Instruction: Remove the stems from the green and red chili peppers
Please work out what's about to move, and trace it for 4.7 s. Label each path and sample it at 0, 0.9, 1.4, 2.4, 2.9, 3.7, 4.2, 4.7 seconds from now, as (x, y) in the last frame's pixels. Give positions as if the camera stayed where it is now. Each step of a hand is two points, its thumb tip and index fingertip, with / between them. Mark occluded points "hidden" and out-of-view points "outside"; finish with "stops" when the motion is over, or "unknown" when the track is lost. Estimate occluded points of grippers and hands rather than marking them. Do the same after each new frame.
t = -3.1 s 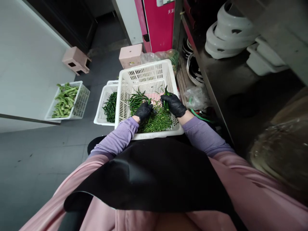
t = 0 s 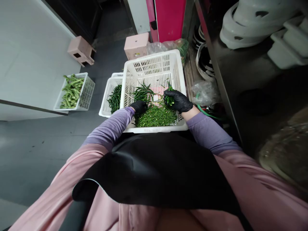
bunch of green chili peppers: (169, 97) (165, 100) (163, 102) (170, 97) (164, 104) (165, 104) (166, 100) (168, 99)

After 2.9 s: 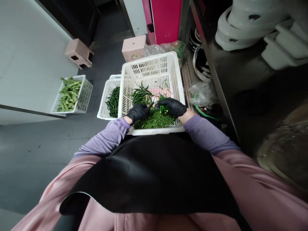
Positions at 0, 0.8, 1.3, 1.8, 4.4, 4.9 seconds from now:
bunch of green chili peppers: (163, 105) (164, 106) (165, 102) stops
left hand: (150, 108)/(147, 113) (157, 94)/(152, 102) (150, 99)/(150, 97) (140, 111)/(140, 111) (142, 103)/(144, 100) (145, 92)/(140, 92)
right hand: (156, 103)/(159, 103) (154, 105)/(158, 105) (158, 100)/(160, 101) (160, 97)/(161, 97) (158, 96)/(159, 95) (157, 97)/(159, 96)

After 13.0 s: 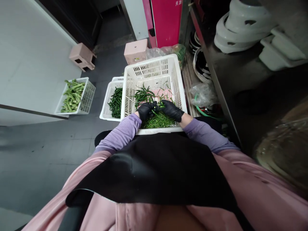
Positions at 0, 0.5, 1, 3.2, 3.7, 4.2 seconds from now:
bunch of green chili peppers: (162, 105) (169, 99) (167, 101) (164, 105) stops
left hand: (159, 103)/(156, 108) (169, 111)/(164, 111) (166, 115)/(162, 119) (157, 110)/(154, 113) (159, 104)/(156, 114) (152, 110)/(152, 106)
right hand: (154, 105)/(158, 105) (159, 98)/(166, 100) (157, 100)/(164, 103) (154, 106)/(162, 107) (154, 110)/(163, 108) (154, 110)/(163, 110)

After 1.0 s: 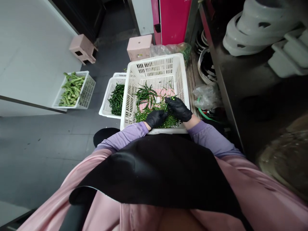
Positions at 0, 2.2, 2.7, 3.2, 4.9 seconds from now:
bunch of green chili peppers: (171, 101) (167, 105) (166, 106) (166, 107) (171, 101)
left hand: (168, 115)/(163, 119) (159, 110)/(156, 113) (162, 104)/(158, 114) (154, 109)/(154, 105) (162, 110)/(160, 114)
right hand: (161, 99)/(167, 103) (157, 106)/(165, 107) (157, 109)/(165, 108) (157, 110)/(165, 110) (165, 99)/(169, 99)

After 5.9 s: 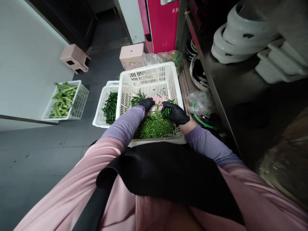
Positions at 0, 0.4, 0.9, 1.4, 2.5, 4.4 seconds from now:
bunch of green chili peppers: (168, 109) (160, 110) (158, 121) (158, 122) (165, 117) (162, 114)
left hand: (152, 105)/(154, 105) (157, 110)/(152, 110) (158, 118)/(151, 121) (154, 121)/(150, 124) (142, 105)/(145, 99) unknown
right hand: (160, 103)/(165, 103) (153, 116)/(157, 113) (151, 129)/(152, 125) (154, 131)/(156, 127) (157, 113)/(160, 115) (155, 111)/(159, 111)

